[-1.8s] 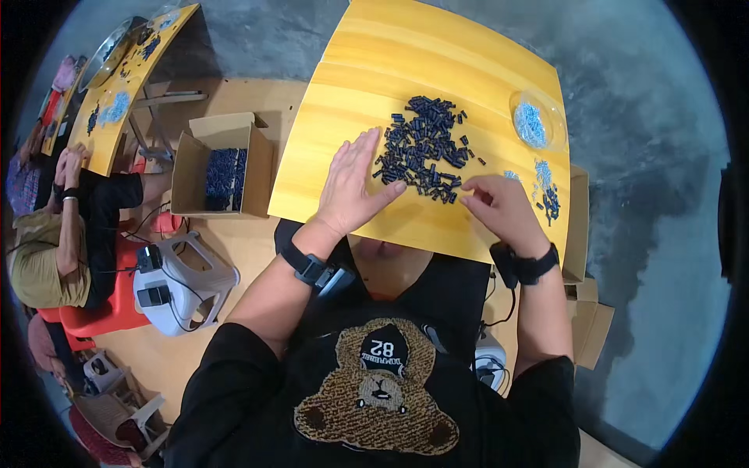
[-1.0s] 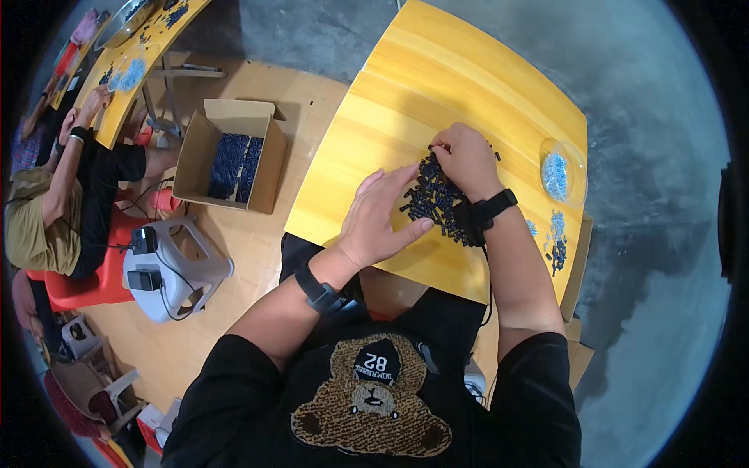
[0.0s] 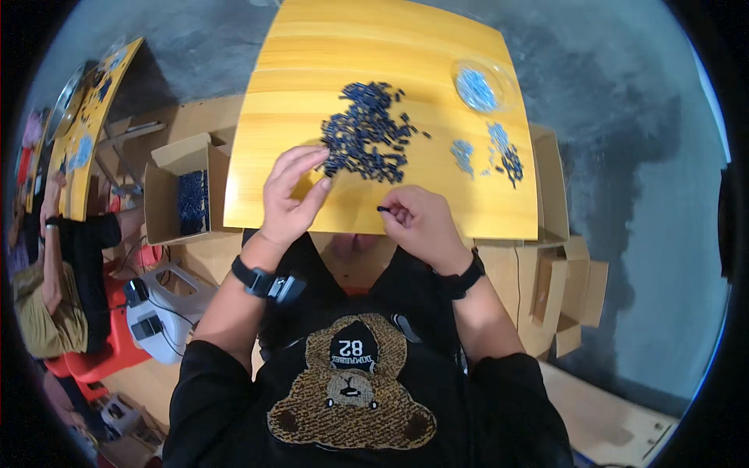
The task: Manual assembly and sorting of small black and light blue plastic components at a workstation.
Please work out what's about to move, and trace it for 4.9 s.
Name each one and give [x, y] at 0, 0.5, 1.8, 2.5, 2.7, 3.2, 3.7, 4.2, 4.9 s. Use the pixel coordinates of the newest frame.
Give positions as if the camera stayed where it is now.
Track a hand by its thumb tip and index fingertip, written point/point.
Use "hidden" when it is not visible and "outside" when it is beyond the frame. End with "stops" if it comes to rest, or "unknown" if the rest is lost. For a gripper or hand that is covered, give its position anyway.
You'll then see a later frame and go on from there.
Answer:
black plastic tube piece: [384, 209] [369, 219] [352, 219] [339, 220] [340, 220] [340, 224] [349, 220] [332, 201] [309, 176]
left hand: [328, 181]/[327, 154] [361, 217]/[364, 216] [341, 218]/[350, 216] [337, 226]/[340, 208] [340, 226]/[340, 202] [340, 230]/[340, 193] [345, 225]/[350, 216] [328, 204]/[332, 202] [308, 181]/[309, 176]
right hand: [388, 213]/[390, 207] [379, 226]/[379, 220] [362, 225]/[359, 214] [350, 230]/[352, 220] [347, 232]/[349, 220] [349, 236]/[343, 220] [351, 233]/[351, 218] [430, 197]/[432, 188] [469, 172]/[469, 173]

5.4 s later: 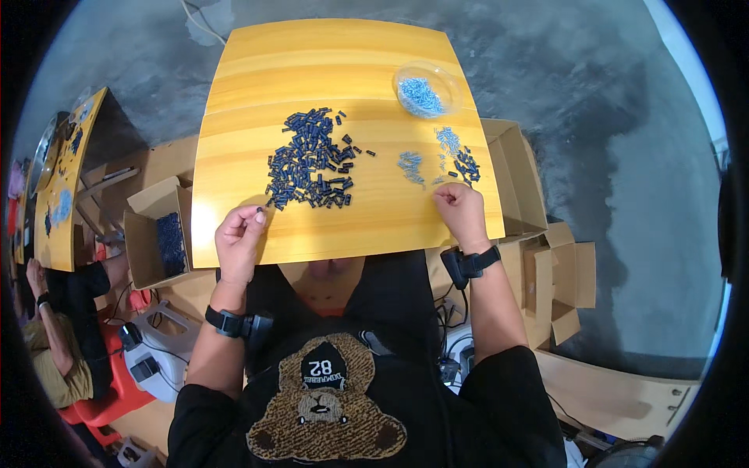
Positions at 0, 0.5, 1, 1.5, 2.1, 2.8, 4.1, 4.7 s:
black plastic tube piece: [260, 209] [262, 211] [265, 209] [265, 210] [265, 209] [267, 209] [276, 216] [327, 262]
tiny light blue insert: hidden hidden hidden hidden hidden [408, 176] [339, 252] hidden
left hand: [260, 215]/[261, 210] [264, 217]/[263, 211] [266, 216]/[266, 211] [266, 216]/[266, 210] [267, 215]/[267, 211] [269, 215]/[268, 211] [279, 222]/[279, 220] [326, 258]/[330, 258]
right hand: [438, 195]/[439, 194] [429, 187]/[432, 191] [436, 199]/[439, 203] [423, 197]/[423, 199] [423, 177]/[424, 176] [413, 178]/[413, 180] [342, 250]/[345, 247] [348, 276]/[355, 272]

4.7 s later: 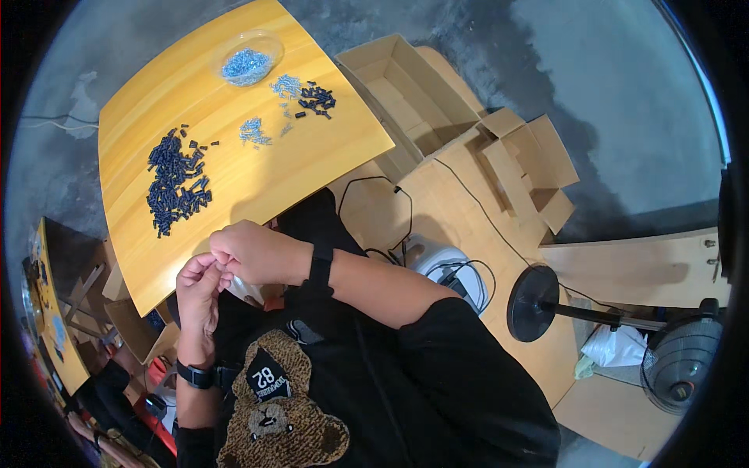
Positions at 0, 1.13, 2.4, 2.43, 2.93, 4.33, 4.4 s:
black plastic tube piece: [217, 262] [212, 264] [193, 260] [193, 259] [198, 252] [191, 243] [193, 241]
thin black plastic pin: hidden hidden hidden hidden hidden [210, 202] [206, 227]
left hand: [213, 259]/[218, 256] [210, 272]/[212, 262] [195, 262]/[199, 256] [195, 262]/[199, 255] [198, 255]/[204, 251] [188, 249]/[193, 245] [190, 247]/[195, 243]
right hand: [226, 267]/[232, 259] [210, 256]/[214, 254] [206, 272]/[192, 256] [205, 271]/[192, 255] [205, 260]/[196, 251] [214, 199]/[213, 196] [212, 223]/[210, 217]

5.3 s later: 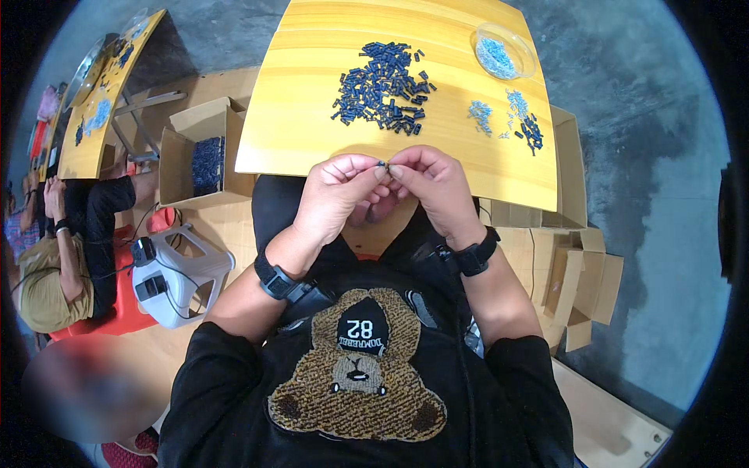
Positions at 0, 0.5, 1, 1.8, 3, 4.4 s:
black plastic tube piece: [382, 165] [386, 176] [391, 180] [383, 182] [381, 172] [389, 192]
thin black plastic pin: [387, 167] [392, 174] [397, 184] [388, 183] [383, 168] hidden
left hand: [378, 173]/[381, 168] [383, 183]/[388, 175] [388, 187]/[393, 178] [384, 189]/[383, 183] [366, 169]/[380, 173] [384, 193]/[393, 194]
right hand: [396, 169]/[394, 160] [402, 172]/[401, 169] [405, 181]/[407, 179] [398, 181]/[397, 181] [383, 189]/[384, 160] [390, 212]/[390, 190]

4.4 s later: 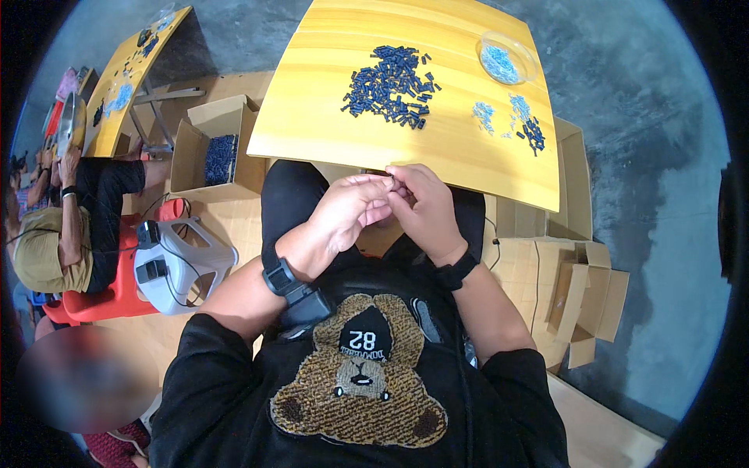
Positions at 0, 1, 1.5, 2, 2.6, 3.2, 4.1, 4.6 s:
black plastic tube piece: [392, 179] [393, 182] [396, 180] [372, 176] hidden hidden hidden hidden
left hand: [387, 181]/[396, 182] [389, 179]/[398, 181] [388, 178]/[398, 179] [360, 176]/[367, 180] [169, 149]/[182, 153] [334, 103]/[340, 93] [341, 110]/[346, 104] [343, 110]/[347, 104]
right hand: [391, 198]/[393, 176] [399, 188]/[407, 177] [399, 187]/[400, 166] [415, 183]/[416, 162] [429, 172]/[430, 163] [427, 172]/[428, 164] [432, 134]/[434, 131] [409, 101]/[409, 98]

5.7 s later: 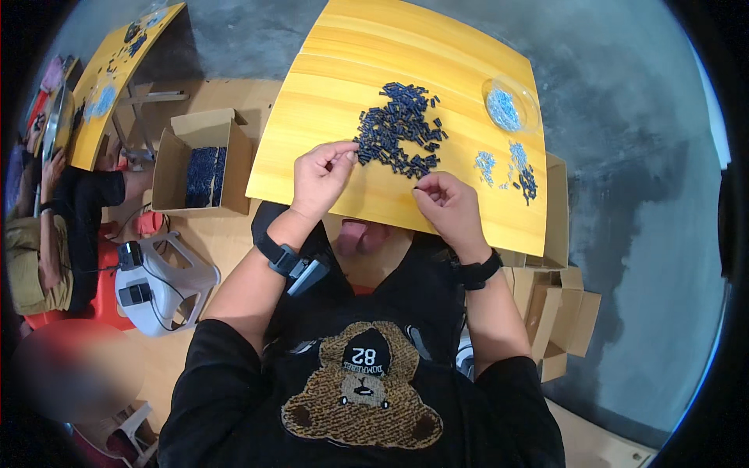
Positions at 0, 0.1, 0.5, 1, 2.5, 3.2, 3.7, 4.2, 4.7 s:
black plastic tube piece: [415, 188] [413, 190] [401, 203] [397, 219] [379, 169] [375, 178] [377, 176] [377, 177] [393, 191]
left hand: [352, 156]/[356, 149] [353, 157]/[357, 148] [393, 207]/[399, 202] [386, 212]/[394, 214] [376, 174]/[379, 173] [373, 182]/[374, 182] [375, 180]/[376, 178] [376, 182]/[377, 182] [387, 195]/[390, 192]
right hand: [418, 192]/[420, 189] [413, 197]/[415, 190] [401, 212]/[407, 195] [400, 232]/[405, 215] [485, 203]/[486, 202] [487, 181]/[484, 182] [481, 190]/[482, 191] [473, 192]/[476, 192] [446, 207]/[443, 200]

